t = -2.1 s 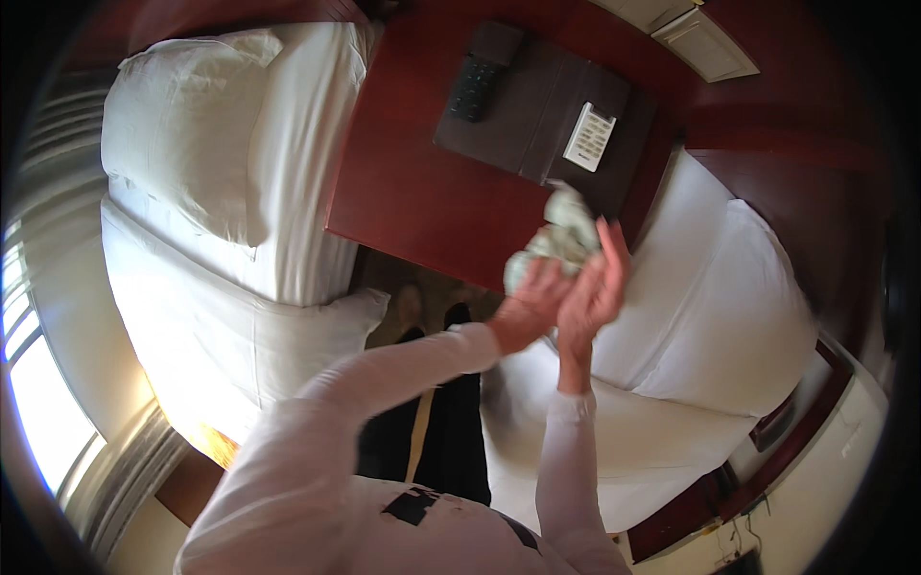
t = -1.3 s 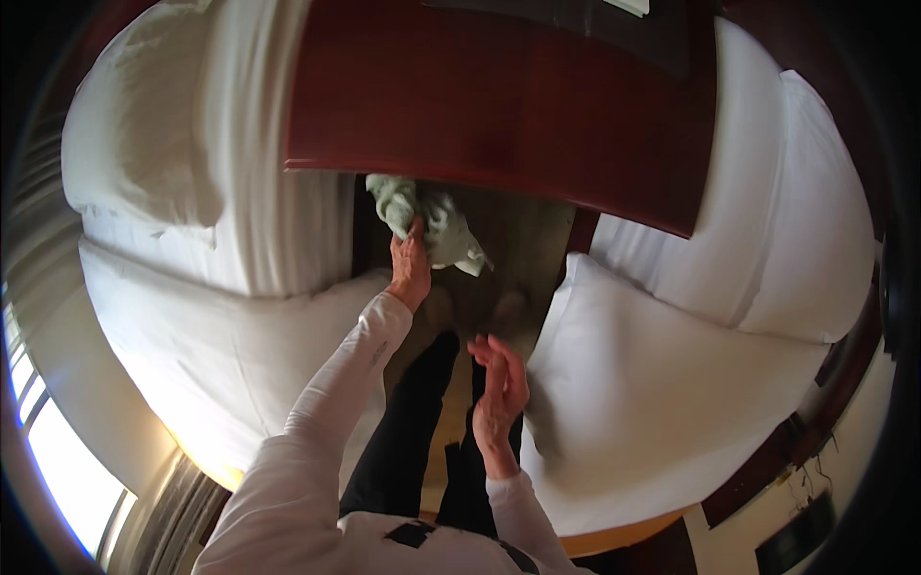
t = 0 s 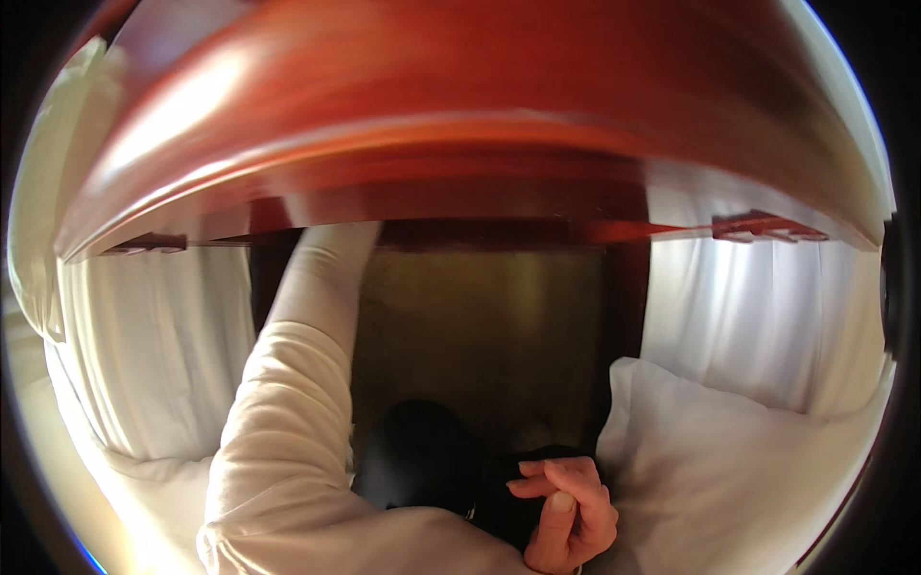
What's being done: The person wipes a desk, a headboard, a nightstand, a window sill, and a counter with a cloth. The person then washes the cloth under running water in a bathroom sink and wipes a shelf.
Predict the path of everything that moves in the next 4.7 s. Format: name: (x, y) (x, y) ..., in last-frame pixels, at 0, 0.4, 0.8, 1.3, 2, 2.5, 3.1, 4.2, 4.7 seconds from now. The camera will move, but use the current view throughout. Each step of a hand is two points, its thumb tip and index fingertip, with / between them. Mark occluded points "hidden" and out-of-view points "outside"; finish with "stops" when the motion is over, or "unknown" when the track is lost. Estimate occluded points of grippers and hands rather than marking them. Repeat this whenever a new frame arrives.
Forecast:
light green cloth: hidden hidden (582, 267) (342, 297) outside hidden hidden outside outside
dark red wooden drawer: hidden hidden hidden hidden (469, 370) (497, 274) hidden hidden hidden
left hand: (410, 161)/(399, 131) (453, 241)/(432, 220) (570, 245)/(590, 237) (275, 231)/(324, 195) outside/(193, 549) unknown
right hand: (560, 494)/(552, 460) (538, 520)/(537, 500) (527, 548)/(534, 534) (510, 504)/(494, 492) (544, 429)/(492, 388) (541, 326)/(483, 315) (495, 501)/(487, 475) outside outside

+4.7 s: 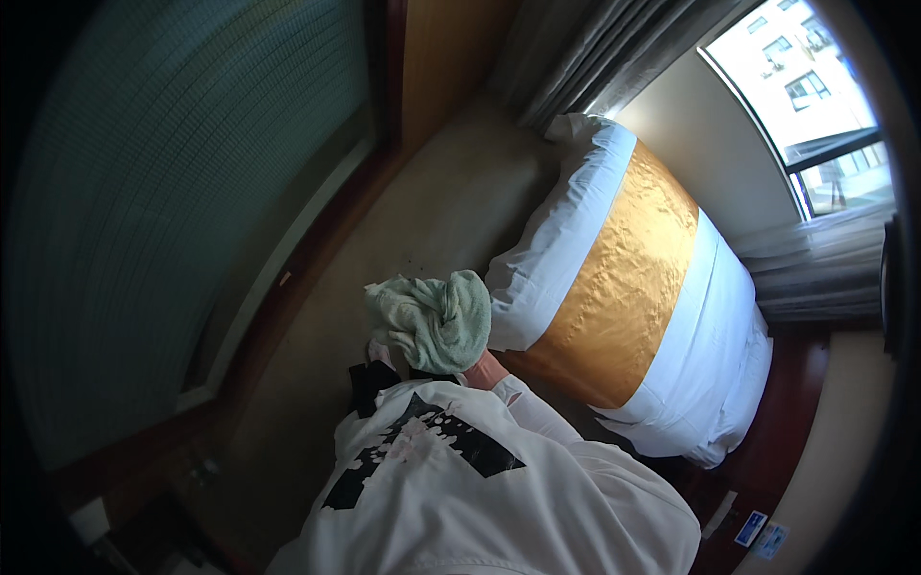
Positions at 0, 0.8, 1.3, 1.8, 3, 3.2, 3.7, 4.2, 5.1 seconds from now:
light green cloth: (432, 322) (570, 143) (659, 105) (717, 93) (726, 91) (744, 113) (784, 193) (779, 215) (774, 224)
gray satin curtain: (604, 57) (604, 57) (604, 57) outside hidden hidden hidden hidden hidden
left hand: (316, 446)/(322, 447) (461, 131)/(461, 139) (573, 58)/(571, 66) (693, 36)/(685, 28) outside (704, 31)/(705, 31) (739, 100)/(745, 104) (699, 96)/(703, 100) (706, 104)/(712, 110)
right hand: (478, 289)/(448, 280) (593, 144)/(576, 132) (658, 94)/(659, 96) (733, 99)/(726, 93) (724, 85)/(725, 90) (741, 107)/(745, 114) (783, 188)/(785, 192) (781, 211)/(781, 216) (774, 222)/(776, 225)

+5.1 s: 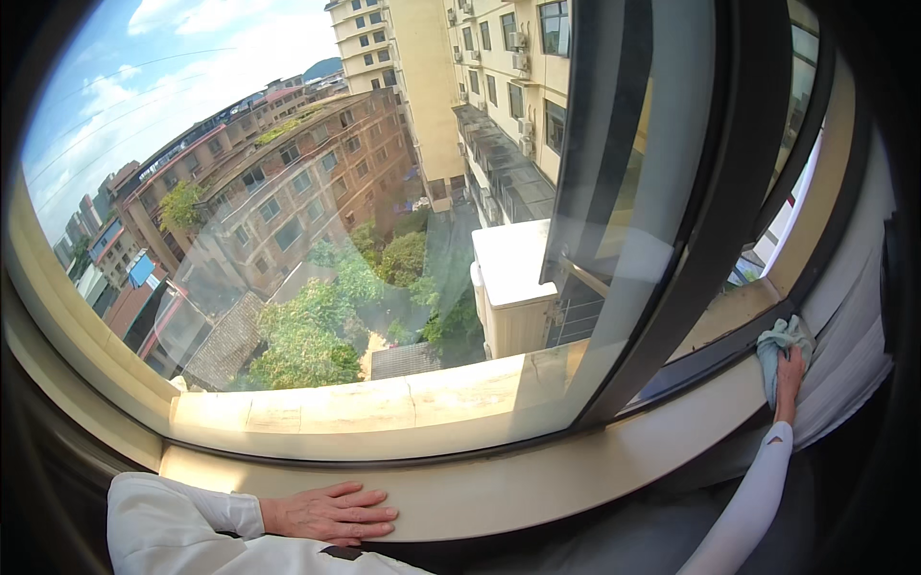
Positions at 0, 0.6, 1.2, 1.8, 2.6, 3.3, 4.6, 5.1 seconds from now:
light green cloth: (783, 352) (631, 441) (219, 499) (235, 487) outside outside outside hidden
left hand: (358, 547)/(393, 528) (246, 563)/(249, 560) (151, 560)/(148, 564) (148, 509)/(148, 515) (97, 496)/(102, 500) unknown
right hand: (783, 348)/(786, 344) (631, 437)/(644, 426) (215, 499)/(215, 495) (205, 464)/(216, 463) outside outside outside unknown

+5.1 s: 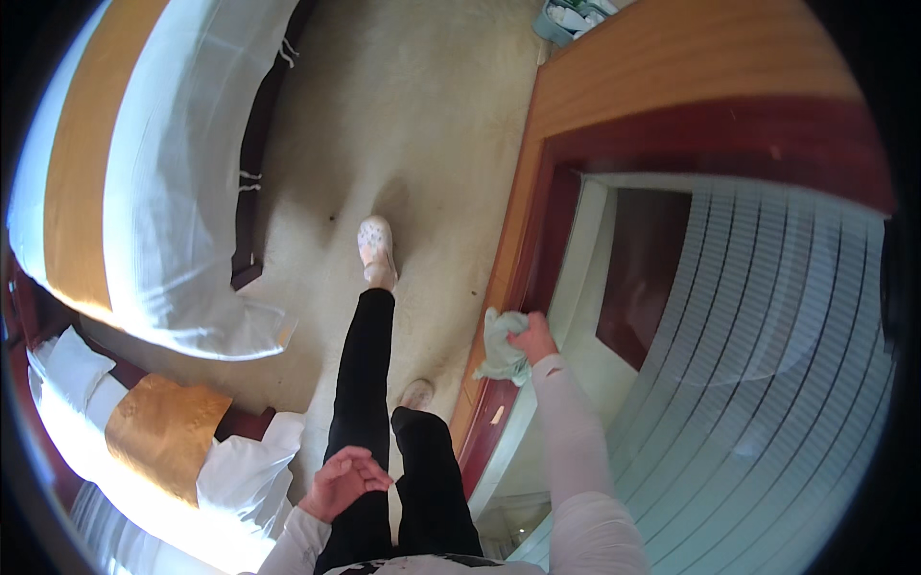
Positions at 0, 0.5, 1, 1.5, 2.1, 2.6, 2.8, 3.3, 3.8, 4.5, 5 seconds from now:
light green cloth: (504, 346) (529, 218) (415, 33) outside hidden hidden hidden hidden hidden hidden hidden
left hand: (345, 463)/(364, 453) (283, 272)/(306, 258) (276, 171)/(289, 170) (204, 43)/(216, 49) outside unknown
right hand: (504, 337)/(522, 322) (521, 209)/(519, 197) (455, 4)/(450, 1) outside unknown

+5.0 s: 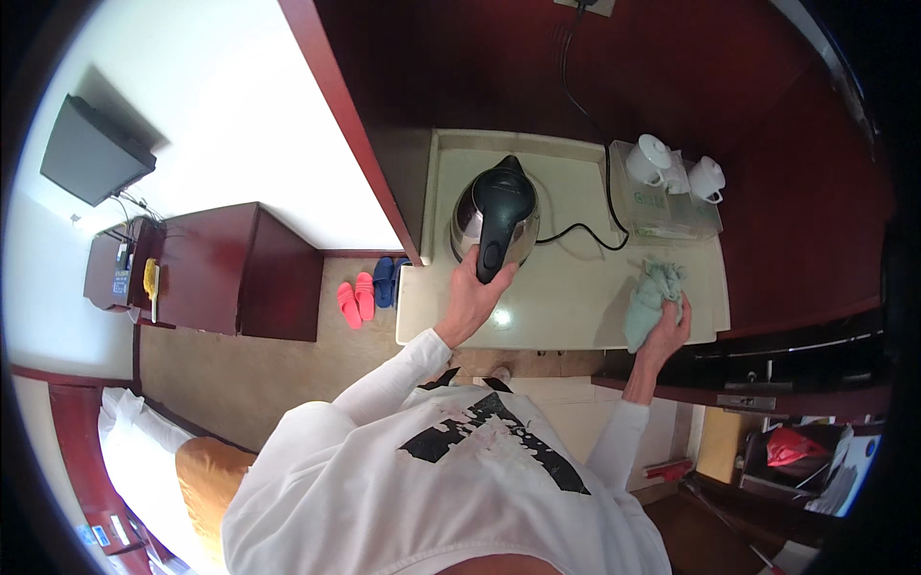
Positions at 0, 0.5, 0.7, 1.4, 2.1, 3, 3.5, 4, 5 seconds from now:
light green cloth: (653, 299) (476, 205) (511, 189) (641, 289) stops
steel electric kettle: (497, 216) (482, 240) (490, 233) (497, 220) (511, 213) (584, 438) (619, 482) (627, 495) outside
left hand: (510, 264)/(497, 260) (508, 278)/(505, 263) (507, 277)/(502, 258) (449, 310)/(451, 284) (390, 317)/(398, 311) (556, 479)/(585, 445) (521, 549)/(551, 555) (518, 564)/(541, 570) (572, 508)/(592, 513)
right hand: (664, 300)/(672, 287) (480, 191)/(493, 172) (524, 172)/(533, 157) (638, 282)/(657, 266) (511, 254)/(516, 261) (535, 465)/(540, 476) (563, 502)/(564, 504) (590, 539)/(588, 534) outside

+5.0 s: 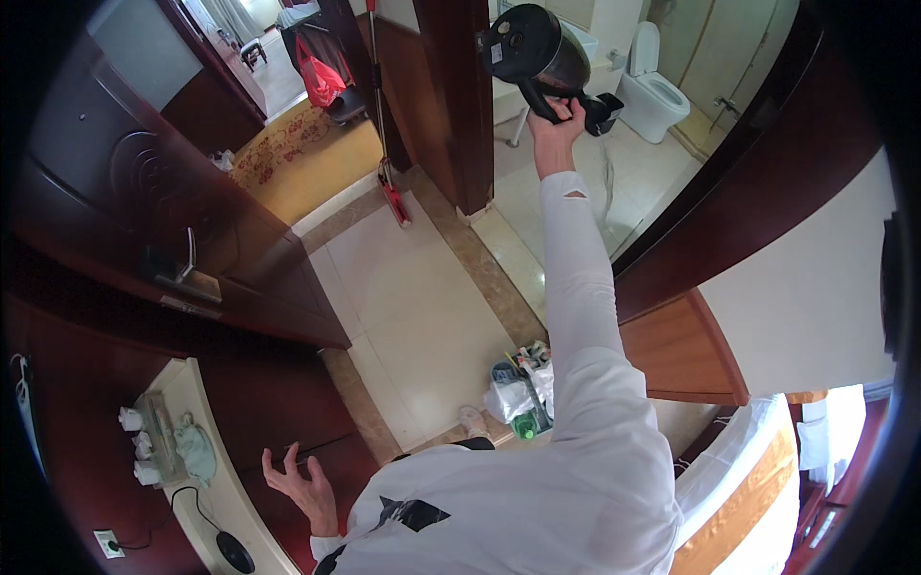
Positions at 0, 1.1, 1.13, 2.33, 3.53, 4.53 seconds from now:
light green cloth: (194, 450) (194, 450) (194, 450) (194, 450) (194, 450) (257, 560)
steel electric kettle: (543, 60) (417, 257) (407, 276) outside outside outside
left hand: (307, 465)/(294, 450) (326, 484)/(309, 473) (326, 486)/(309, 475) outside (253, 554)/(254, 545) outside
right hand: (575, 99)/(569, 110) (450, 229)/(463, 236) (435, 249)/(448, 256) (213, 550)/(216, 544) (223, 550)/(224, 545) (288, 555)/(278, 564)

